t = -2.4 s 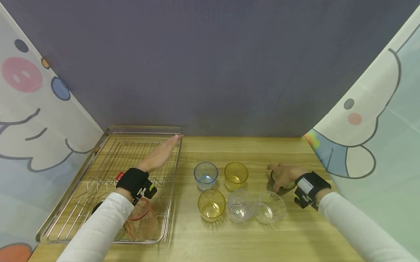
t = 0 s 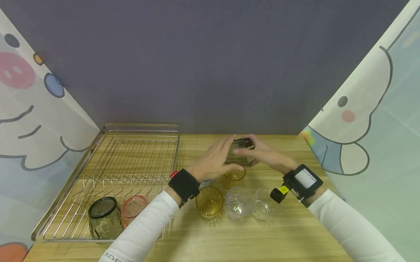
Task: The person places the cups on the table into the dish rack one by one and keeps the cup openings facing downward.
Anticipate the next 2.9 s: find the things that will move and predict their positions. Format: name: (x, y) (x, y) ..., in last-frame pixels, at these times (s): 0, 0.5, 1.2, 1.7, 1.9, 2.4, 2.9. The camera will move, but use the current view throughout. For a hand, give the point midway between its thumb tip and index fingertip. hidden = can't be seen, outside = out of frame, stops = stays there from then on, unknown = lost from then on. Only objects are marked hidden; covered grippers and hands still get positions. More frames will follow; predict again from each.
smoky gray glass cup: (240, 151) (236, 151) (229, 148) (220, 148) (216, 147) (208, 143) (197, 146)
left hand: (240, 152) (235, 145) (222, 136) (212, 135) (208, 135) (197, 131) (188, 133)
right hand: (238, 145) (237, 144) (232, 142) (233, 138) (239, 135) (256, 131) (256, 131)

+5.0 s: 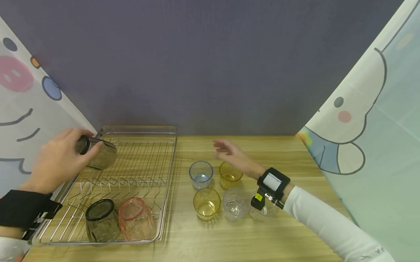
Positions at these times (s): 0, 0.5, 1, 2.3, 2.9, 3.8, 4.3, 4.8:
smoky gray glass cup: (98, 152) (81, 178) (71, 201) (71, 220) (71, 221) (73, 221) (77, 222) (77, 222)
left hand: (87, 141) (76, 164) (77, 182) (81, 204) (68, 211) (77, 212) (78, 201) (81, 176)
right hand: (213, 149) (202, 160) (189, 172) (169, 204) (167, 207) (169, 210) (178, 197) (190, 184)

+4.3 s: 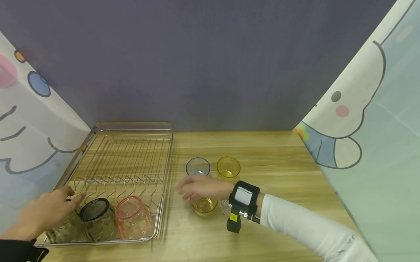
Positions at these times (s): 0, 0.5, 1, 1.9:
left hand: (72, 201) (74, 176) unknown
right hand: (175, 195) (188, 181) (210, 159) (247, 139)

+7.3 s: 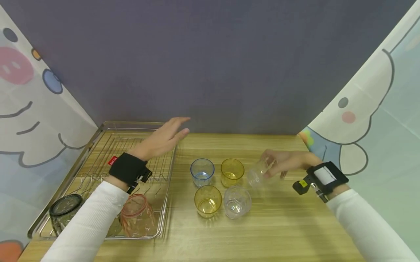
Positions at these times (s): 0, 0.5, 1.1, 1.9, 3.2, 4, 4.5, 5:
clear glass cup: (260, 172) (249, 161) (239, 157) (234, 156) (204, 147) (184, 143) (181, 140) (179, 137)
left hand: (186, 123) (217, 139) (241, 158) (236, 156) (194, 135) (174, 130) (173, 126) (172, 124)
right hand: (264, 171) (254, 160) (239, 158) (237, 151) (247, 134) (256, 131) (242, 128) (224, 125)

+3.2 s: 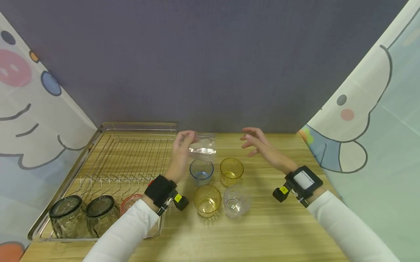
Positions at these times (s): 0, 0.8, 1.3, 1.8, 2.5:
clear glass cup: (203, 147) (183, 143) (180, 140) (178, 137) (163, 138)
left hand: (192, 134) (172, 130) (171, 126) (171, 124) (161, 127)
right hand: (245, 133) (255, 130) (241, 127) (222, 125) (202, 128)

